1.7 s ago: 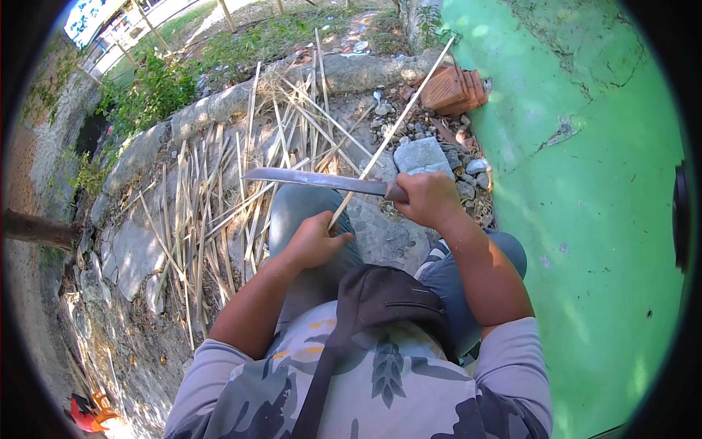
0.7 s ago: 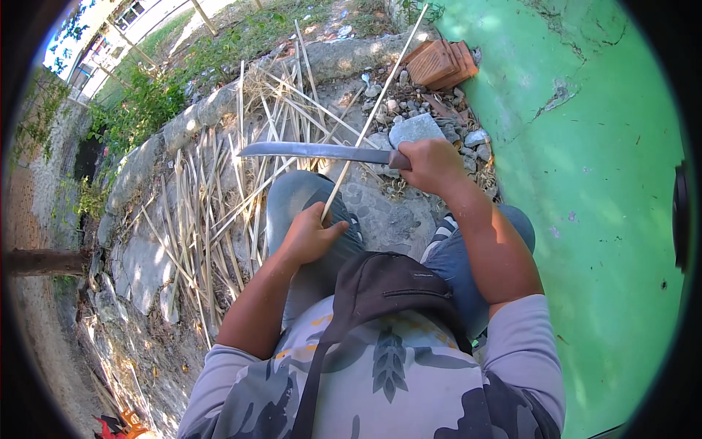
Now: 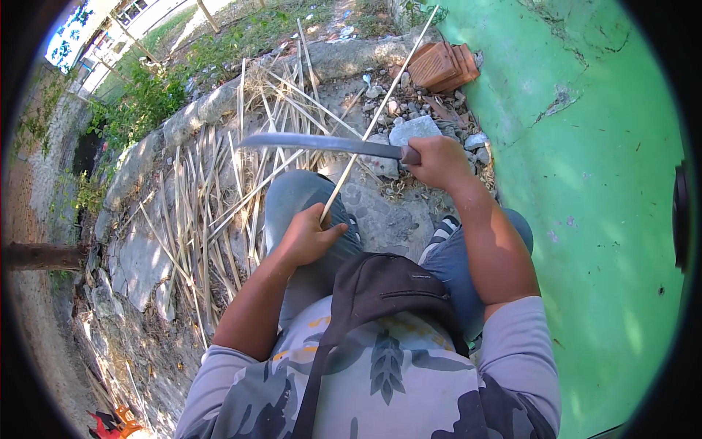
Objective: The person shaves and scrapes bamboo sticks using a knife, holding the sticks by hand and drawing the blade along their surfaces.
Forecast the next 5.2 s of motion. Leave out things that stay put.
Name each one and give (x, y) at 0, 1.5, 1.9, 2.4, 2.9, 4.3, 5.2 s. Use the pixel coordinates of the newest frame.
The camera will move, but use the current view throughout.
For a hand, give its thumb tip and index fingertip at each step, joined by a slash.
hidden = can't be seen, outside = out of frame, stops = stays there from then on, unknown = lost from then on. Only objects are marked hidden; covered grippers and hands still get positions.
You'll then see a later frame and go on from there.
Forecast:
long knife with brown handle: (338, 144) (346, 113) (350, 99) (342, 117) (342, 113) (342, 122) (349, 112)
long pale bamboo strip: (377, 115) (379, 113) (400, 127) (407, 132) (413, 139) stops
left hand: (346, 226)/(322, 227) (347, 227)/(323, 228) (351, 233)/(331, 230) stops
right hand: (409, 164)/(414, 157) (416, 150)/(423, 143) (415, 147)/(420, 137) (413, 155)/(413, 142) (412, 152)/(413, 137) (415, 158)/(418, 146) (422, 149)/(423, 139)

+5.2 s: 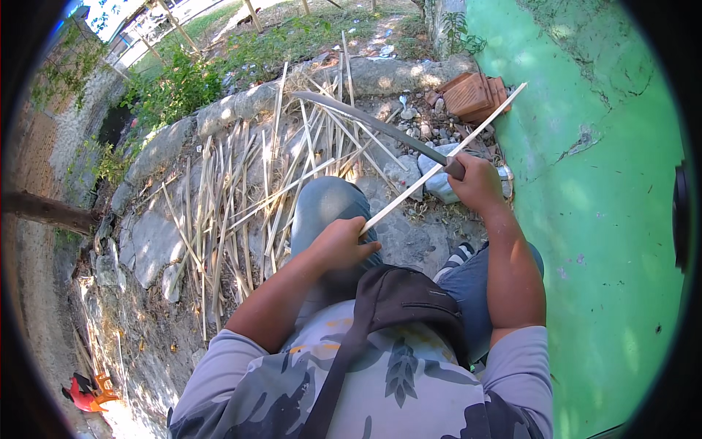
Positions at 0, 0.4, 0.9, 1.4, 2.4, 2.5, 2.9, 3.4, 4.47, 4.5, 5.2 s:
long knife with brown handle: (389, 130) (404, 113) (374, 146) (365, 170) (400, 145) (380, 155) (378, 156) (369, 173) (406, 132) stops
long pale bamboo strip: (443, 161) (429, 144) (422, 134) (423, 151) stops
right hand: (452, 174)/(454, 165) (463, 167)/(467, 158) (437, 183)/(443, 170) (432, 193)/(437, 184) (444, 187)/(446, 182) (439, 191)/(440, 185) (437, 191)/(439, 186) (438, 195)/(436, 189) (452, 181)/(454, 173) (452, 181)/(454, 173) (443, 178)/(456, 172)

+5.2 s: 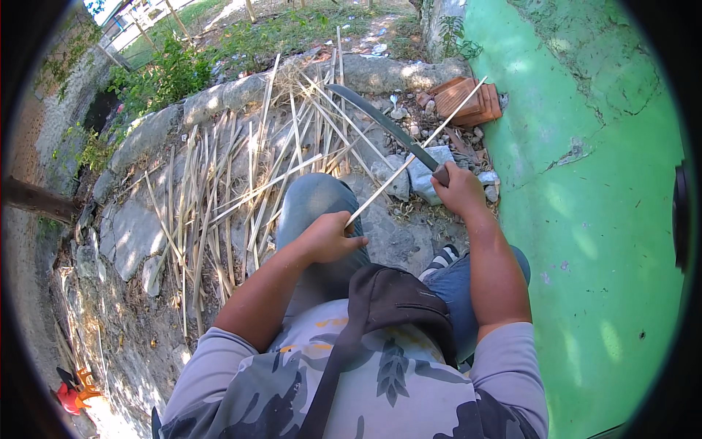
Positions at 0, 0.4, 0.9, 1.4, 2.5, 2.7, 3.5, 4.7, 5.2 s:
long knife with brown handle: (398, 133) (395, 131) (378, 129) (359, 155) (341, 171) (374, 138) (340, 179) (349, 154) (345, 160)
long pale bamboo strip: (417, 153) (417, 152) (412, 144) (387, 157) (387, 155) (385, 159) (389, 161) (392, 155) (395, 154)
left hand: (366, 243)/(345, 235) (366, 242)/(346, 234) (346, 249)/(323, 239) (320, 264)/(298, 259) (323, 266)/(300, 262) (318, 270)/(295, 265) (327, 274)/(304, 268) (330, 246)/(305, 254) (327, 243)/(302, 253)
right hand: (434, 180)/(446, 174) (433, 180)/(447, 174) (437, 179)/(446, 175) (427, 186)/(433, 179) (418, 194)/(424, 184) (432, 181)/(441, 175) (417, 196)/(423, 187) stops

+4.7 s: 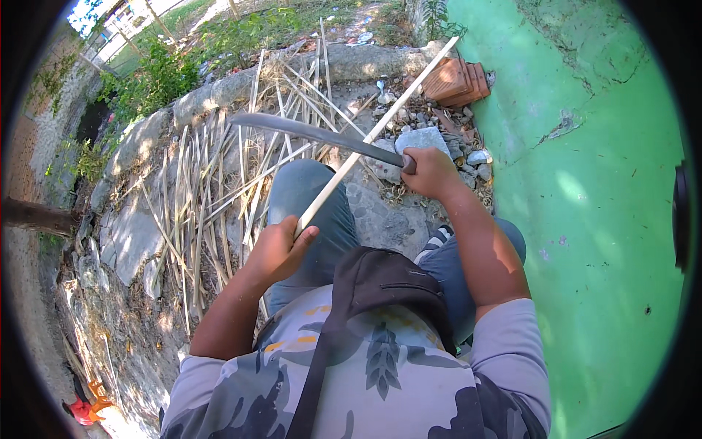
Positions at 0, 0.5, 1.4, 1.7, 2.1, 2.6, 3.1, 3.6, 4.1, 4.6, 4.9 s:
long knife with brown handle: (331, 138) (328, 144) (337, 146) (336, 146) (333, 149) (334, 151) (333, 156) (325, 165) (345, 127) (324, 163) (372, 109)
long pale bamboo strip: (373, 135) (376, 134) (374, 143) (375, 141) (377, 138) (377, 118) (372, 120) (378, 122) (378, 122) (380, 134) (386, 137)
left hand: (317, 230)/(294, 241) (313, 228)/(290, 240) (312, 233)/(291, 244) (312, 232)/(293, 245) (313, 231)/(294, 244) (302, 217)/(301, 236) (303, 214)/(304, 232) (306, 216)/(304, 231) (310, 219)/(304, 234) stops
right hand: (402, 173)/(407, 165) (405, 170)/(409, 164) (409, 172)/(412, 164) (409, 173)/(413, 164) (408, 173)/(412, 164) (409, 172)/(414, 166) (405, 173)/(410, 166) (399, 177)/(403, 169) (406, 168)/(413, 164) (401, 176)/(406, 170) (421, 158)/(425, 155)

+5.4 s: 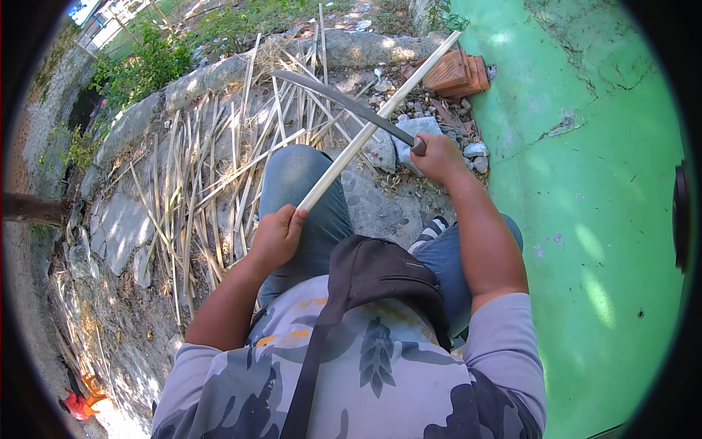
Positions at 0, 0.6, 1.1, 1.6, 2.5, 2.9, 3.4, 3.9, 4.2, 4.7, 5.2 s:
long knife with brown handle: (358, 108) (352, 118) (341, 131) (340, 131) (324, 148) (312, 169) (322, 144) (322, 142) (361, 105) (398, 79) (373, 78)
right hand: (411, 154)/(415, 150) (412, 155)/(417, 152) (406, 163)/(412, 155) (403, 165)/(414, 159) (395, 170)/(400, 163) (391, 180)/(394, 171) (393, 173)/(394, 166) (397, 170)/(397, 163) (408, 157)/(410, 153) (421, 147)/(427, 142) (409, 147)/(420, 142)

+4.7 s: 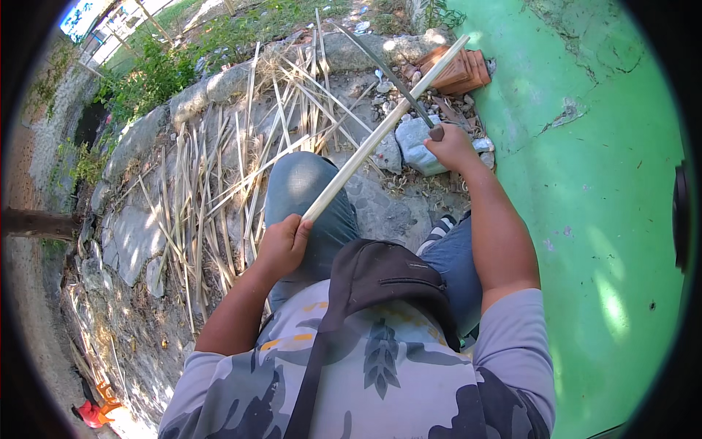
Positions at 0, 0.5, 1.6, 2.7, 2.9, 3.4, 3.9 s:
long knife with brown handle: (395, 80) (369, 82) (399, 44) (393, 47) (394, 52) (396, 47) (358, 83)
long pale bamboo strip: (384, 128) (379, 111) (404, 115) (369, 124) (382, 127) (383, 122) (387, 126)
left hand: (309, 221)/(299, 233) (308, 218)/(300, 232) (314, 225)/(306, 236) (297, 218)/(308, 236) stops
right hand: (422, 147)/(428, 142) (409, 147)/(420, 142) (410, 131)/(421, 138) (417, 138)/(429, 134) (419, 138)/(431, 133) (410, 133)/(421, 130) (406, 143)/(420, 137)

